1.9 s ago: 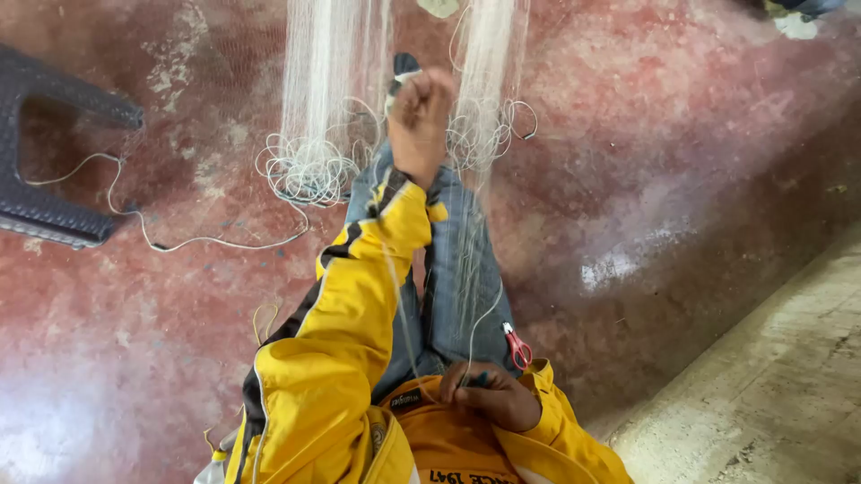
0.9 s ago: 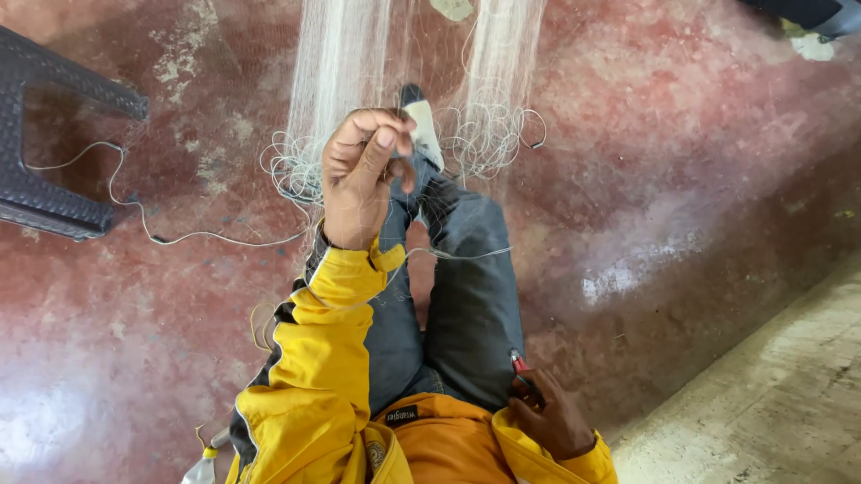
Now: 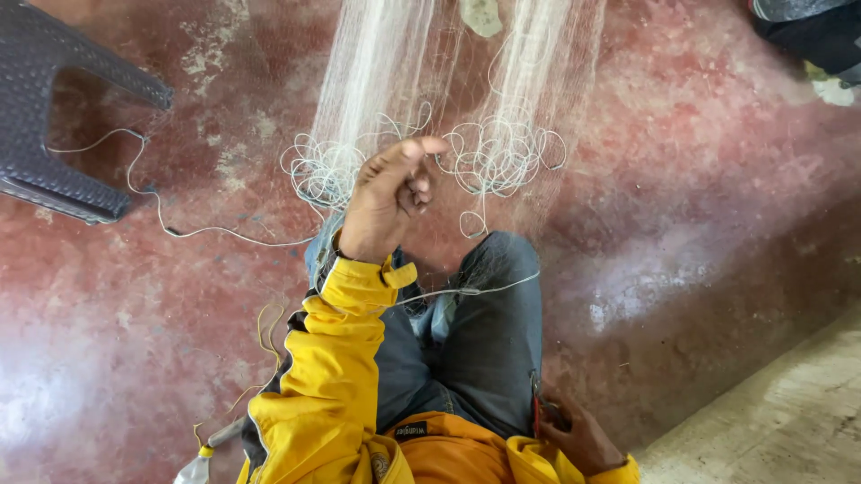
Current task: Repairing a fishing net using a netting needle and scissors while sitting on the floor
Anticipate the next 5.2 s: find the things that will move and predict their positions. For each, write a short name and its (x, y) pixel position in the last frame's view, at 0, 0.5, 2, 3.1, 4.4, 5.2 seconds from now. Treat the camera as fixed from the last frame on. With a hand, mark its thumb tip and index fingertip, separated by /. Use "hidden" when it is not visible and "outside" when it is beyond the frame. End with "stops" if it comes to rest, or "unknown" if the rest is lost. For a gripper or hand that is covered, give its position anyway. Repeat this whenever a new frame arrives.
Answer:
red-handled scissors: (537, 403) (548, 412) (347, 72) (456, 105) (459, 142) (473, 160)
blue netting needle: hidden hidden (471, 174) (540, 238) (547, 253) (556, 247)
white fishing net: (424, 134) (404, 119) (362, 121) (406, 129) (401, 127) (399, 130)
left hand: (411, 150)/(433, 145) (358, 99)/(368, 98) (338, 143)/(338, 150) (359, 147)/(370, 160) (256, 153)/(380, 121) (369, 147)/(376, 151)
right hand: (537, 430)/(535, 396) (561, 466)/(548, 445) (447, 178)/(452, 142) (500, 257)/(516, 217) (509, 276)/(522, 225) (520, 265)/(531, 223)

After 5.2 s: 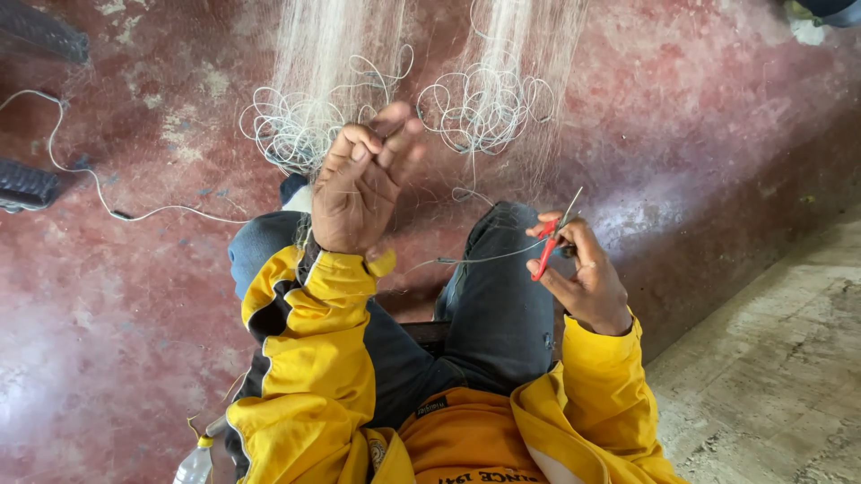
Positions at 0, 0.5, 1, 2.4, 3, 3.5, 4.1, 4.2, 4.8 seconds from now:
red-handled scissors: (553, 235) (528, 212) (696, 196) (557, 244) (566, 253) (557, 248) (554, 248) (552, 248) (546, 360)
blue netting needle: (565, 247) (547, 225) (684, 230) (591, 285) (596, 296) (585, 290) (580, 289) (582, 289) hidden
white fishing net: (397, 128) (400, 141) (419, 157) (448, 231) (451, 241) (441, 240) (434, 236) (432, 238) (413, 218)
left hand: (363, 149)/(371, 154) (385, 209)/(393, 210) (400, 218)/(412, 210) (441, 287)/(458, 278) (447, 296)/(461, 291) (455, 290)/(464, 285) (454, 281)/(462, 277) (458, 283)/(466, 275) (378, 250)/(401, 241)
right hand: (526, 267)/(538, 221) (498, 234)/(515, 191) (623, 218)/(674, 183) (556, 253)/(568, 222) (566, 256)/(580, 229) (561, 253)/(568, 230) (551, 253)/(557, 230) (547, 257)/(559, 232) (546, 382)/(546, 341)

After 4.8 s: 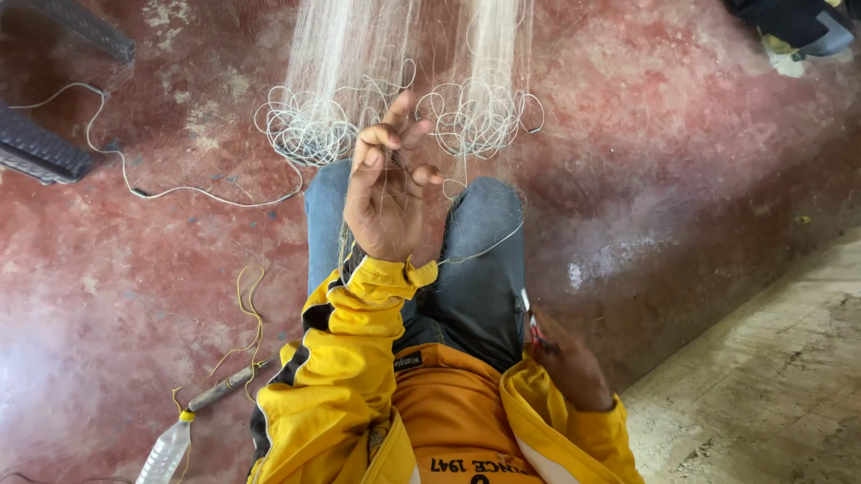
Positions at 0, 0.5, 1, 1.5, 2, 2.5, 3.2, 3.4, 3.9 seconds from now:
red-handled scissors: (531, 323) (521, 328) (523, 330) (511, 324) (509, 313) (516, 327) (512, 327) (515, 325) (515, 319)
white fishing net: (404, 128) (398, 125) (393, 125) (383, 125) (381, 123) (381, 118) (383, 123) (382, 124) (389, 123)
left hand: (374, 154)/(394, 148) (382, 156)/(397, 140) (371, 155)/(390, 135) (364, 153)/(396, 136) (343, 148)/(401, 130) (332, 147)/(390, 130) (308, 156)/(412, 137) (308, 158)/(410, 137) (317, 154)/(418, 134)
right hand: (532, 344)/(532, 305) (527, 356)/(524, 320) (527, 354)/(523, 314) (512, 348)/(511, 299) (504, 336)/(508, 289) (515, 353)/(517, 306) (510, 347)/(513, 304) (517, 349)/(518, 306) (513, 342)/(513, 294)

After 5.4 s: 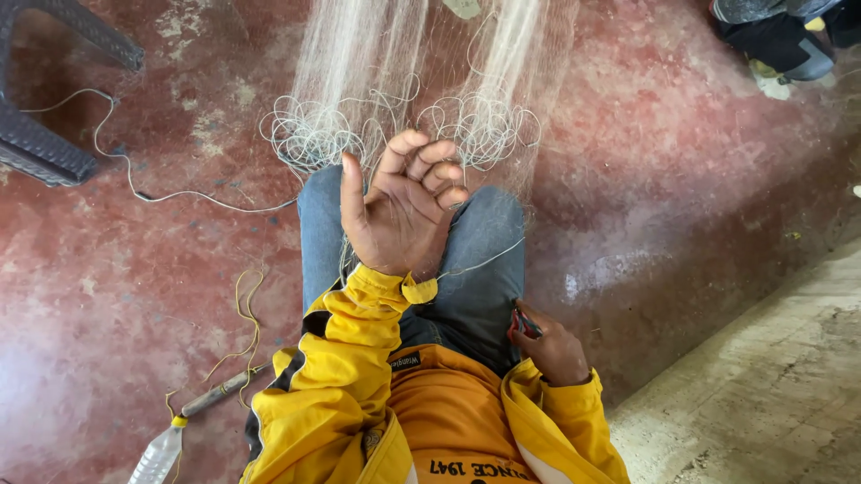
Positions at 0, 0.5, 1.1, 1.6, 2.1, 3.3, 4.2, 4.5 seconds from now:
red-handled scissors: (519, 321) (518, 328) (526, 339) (520, 326) stops
blue netting needle: (530, 327) hidden hidden (553, 245) (423, 110) (427, 93) (463, 7) (478, 35)
white fishing net: (404, 128) (418, 112) (418, 102) (380, 94) (350, 89) (348, 75) (358, 82) (352, 80)
left hand: (343, 157)/(421, 136) (401, 153)/(426, 125) (406, 156)/(445, 128) (365, 131)/(398, 131) (290, 122)/(368, 123) (391, 122)/(387, 118) (411, 126)/(388, 126) (386, 119)/(372, 123)
right hand: (516, 336)/(520, 305) (524, 343)/(524, 305) (535, 331)/(534, 317) (550, 254)/(533, 233) (424, 113)/(415, 99) (418, 96)/(419, 93) (459, 15)/outside (473, 45)/(482, 28)

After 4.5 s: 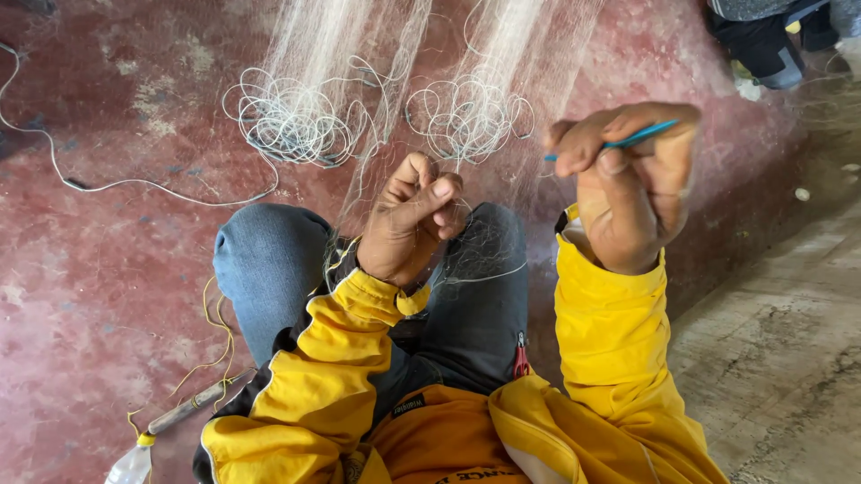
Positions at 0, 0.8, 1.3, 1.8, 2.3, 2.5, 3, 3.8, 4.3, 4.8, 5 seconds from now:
blue netting needle: (615, 141) (597, 181) (588, 202) (565, 220) (640, 266) (651, 268) (600, 236) (590, 220) (535, 207) (547, 195) (549, 184)
left hand: (445, 189)/(423, 188) (438, 178)/(421, 177) (451, 184)/(440, 176) (429, 195)/(440, 176) (448, 190)/(455, 184) (462, 200)/(455, 187) (426, 182)/(427, 180) (419, 169)/(413, 166) (433, 175)/(420, 169) (436, 170)/(423, 165) (452, 181)/(430, 167)
right hand: (606, 153)/(621, 133) (484, 206)/(479, 198) (539, 207)/(527, 205) (507, 215)/(504, 206) (586, 284)/(568, 275) (576, 281)/(573, 267) (518, 223)/(530, 210) (515, 201)/(538, 180) (500, 172)/(495, 169) (505, 186)/(497, 184) (512, 188)/(505, 188)

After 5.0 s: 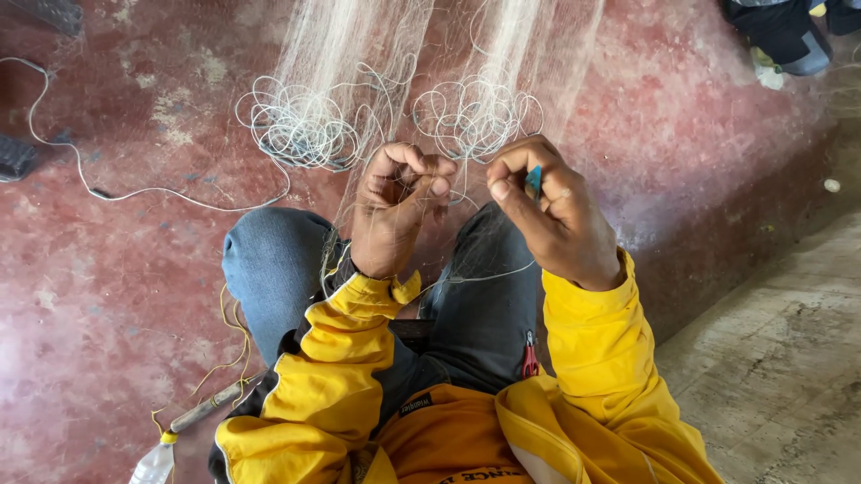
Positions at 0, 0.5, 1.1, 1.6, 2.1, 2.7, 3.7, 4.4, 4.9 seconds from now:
blue netting needle: (534, 180) (550, 176) (547, 182) (538, 177) (521, 196) (509, 206) (525, 291) (522, 348) hidden
white fishing net: (404, 134) (398, 136) (397, 139) (389, 141) (387, 141) (387, 142) (391, 144) (388, 145) (403, 144)
left hand: (439, 180)/(418, 167) (311, 206)/(426, 172) (444, 201)/(429, 180) (443, 190)/(419, 179) (453, 198)/(427, 184) (459, 196)/(429, 188) (446, 197)/(419, 195) (460, 197)/(431, 192) (438, 180)/(443, 183)
right hand: (497, 185)/(490, 186) (505, 184)/(500, 185) (492, 182)/(491, 178) (496, 165)/(489, 161) (485, 178)/(479, 177) (480, 180)/(469, 182) (485, 289)/(472, 278) (465, 372)/(443, 347) (511, 230)/(499, 205)

